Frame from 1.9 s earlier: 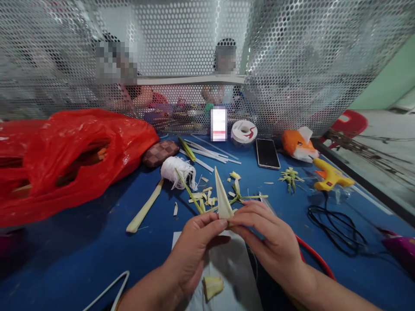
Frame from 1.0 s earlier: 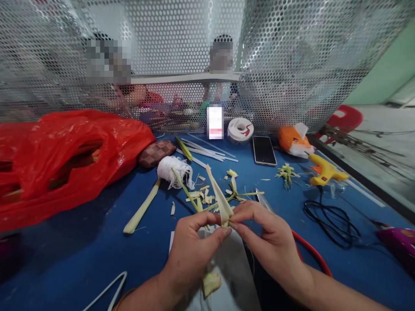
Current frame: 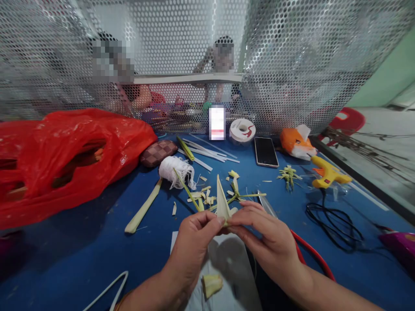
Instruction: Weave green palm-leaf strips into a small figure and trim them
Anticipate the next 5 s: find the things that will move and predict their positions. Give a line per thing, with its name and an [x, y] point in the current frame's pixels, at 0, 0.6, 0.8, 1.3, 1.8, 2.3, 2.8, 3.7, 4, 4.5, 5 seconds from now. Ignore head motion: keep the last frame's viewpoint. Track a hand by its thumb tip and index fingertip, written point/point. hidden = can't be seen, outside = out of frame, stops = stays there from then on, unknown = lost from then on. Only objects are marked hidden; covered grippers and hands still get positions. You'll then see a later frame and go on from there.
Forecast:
left hand: [226, 217]/[224, 229] [231, 222]/[225, 225] [230, 223]/[225, 218] [234, 226]/[231, 216] [228, 222]/[229, 223] [230, 223]/[229, 224] [233, 226]/[234, 223] [227, 220]/[222, 230] [226, 222]/[225, 232] [227, 223]/[227, 229] [227, 221]/[223, 226]
right hand: [231, 226]/[227, 227] [234, 225]/[232, 229] [235, 226]/[232, 230] [233, 220]/[235, 225] [232, 224]/[230, 226] [232, 219]/[236, 221] [235, 219]/[236, 210] [234, 223]/[228, 227] [235, 224]/[234, 226] [234, 220]/[235, 207] [234, 221]/[233, 222]

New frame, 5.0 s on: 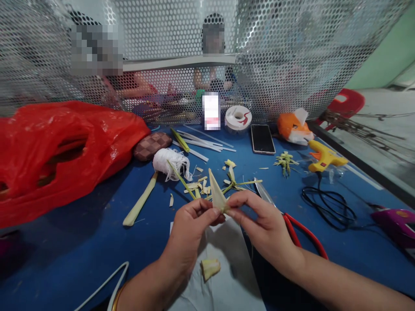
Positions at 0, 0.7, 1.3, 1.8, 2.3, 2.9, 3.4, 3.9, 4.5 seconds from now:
pale tapered palm-leaf piece: [218, 196] [216, 198] [220, 199] [227, 211] [226, 205] [216, 221] [222, 199] [217, 199] [224, 208]
left hand: [222, 209]/[218, 214] [223, 209]/[217, 212] [226, 215]/[216, 215] [225, 213]/[224, 208] [228, 215]/[224, 214] [226, 214]/[216, 213] [227, 213]/[222, 213] [222, 209]/[217, 211] [229, 212]/[220, 213]
right hand: [229, 209]/[228, 210] [229, 210]/[225, 214] [230, 211]/[232, 215] [229, 209]/[229, 216] [228, 209]/[229, 214] [224, 214]/[222, 218] [228, 205]/[228, 213] [224, 211]/[222, 211] [225, 211]/[229, 215]

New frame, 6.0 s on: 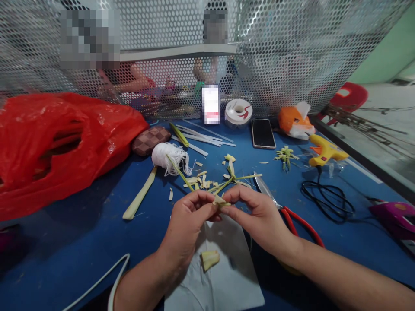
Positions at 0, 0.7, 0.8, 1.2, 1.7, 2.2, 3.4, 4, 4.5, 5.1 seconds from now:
pale tapered palm-leaf piece: [219, 200] [223, 198] [223, 198] [223, 202] [219, 207] [222, 202] [223, 199] [221, 200] [224, 201] [227, 204]

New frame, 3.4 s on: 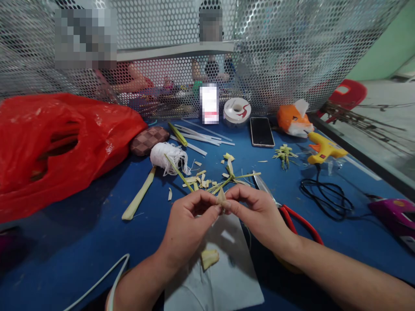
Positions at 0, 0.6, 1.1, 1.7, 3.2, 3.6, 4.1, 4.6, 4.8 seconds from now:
left hand: [222, 207]/[222, 209] [222, 204]/[219, 202] [220, 205]/[221, 207] [222, 207]/[220, 208] [221, 205]/[220, 205] [224, 207]/[222, 206] [218, 204]/[221, 204] [223, 206]/[224, 201] [224, 201]/[220, 191]
right hand: [222, 203]/[225, 208] [222, 203]/[225, 209] [224, 200]/[227, 209] [221, 205]/[221, 204] [222, 203]/[222, 205] [226, 200]/[226, 206] [224, 201]/[221, 202] [227, 199]/[228, 205] [229, 194]/[231, 199]

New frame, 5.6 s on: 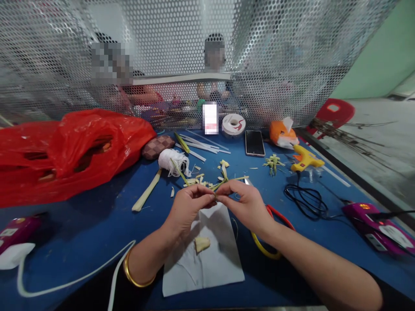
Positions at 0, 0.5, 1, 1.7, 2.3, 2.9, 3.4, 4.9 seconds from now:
pale tapered palm-leaf piece: [215, 196] [220, 189] [218, 191] [218, 198] [220, 199] [219, 198] [217, 196] [217, 191]
left hand: [217, 195]/[214, 195] [222, 188]/[218, 186] [219, 191]/[217, 189] [223, 195]/[221, 194] [222, 200]/[220, 196] [224, 200]/[221, 198] [224, 196]/[221, 196] [218, 190]/[214, 191]
right hand: [218, 195]/[217, 197] [223, 188]/[221, 188] [221, 192]/[217, 188] [220, 193]/[217, 197] [221, 192]/[219, 198] [221, 193]/[219, 199] [220, 192]/[218, 197] [220, 193]/[216, 193]

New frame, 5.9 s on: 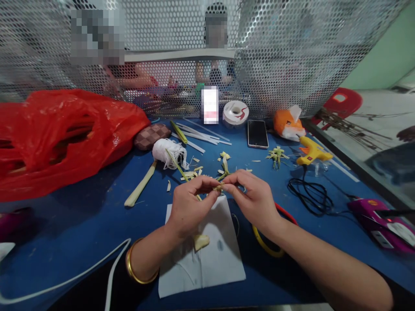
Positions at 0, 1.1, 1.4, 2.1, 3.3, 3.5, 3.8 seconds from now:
pale tapered palm-leaf piece: [219, 188] [219, 191] [218, 188] [216, 187] [212, 183] [209, 181] [209, 181]
scissors with red and yellow handles: [266, 205] [266, 205] [266, 205] [266, 205] [265, 199] [278, 208] [278, 219]
left hand: [221, 191]/[221, 187] [223, 191]/[220, 187] [222, 187]/[222, 188] [222, 190]/[220, 189] [215, 181]/[212, 179] [212, 180]/[207, 178] [211, 180]/[206, 178]
right hand: [224, 184]/[223, 187] [224, 185]/[220, 189] [225, 185]/[220, 189] [223, 186]/[219, 190] [280, 219]/[271, 194] [287, 222]/[284, 200] [275, 240]/[272, 208]

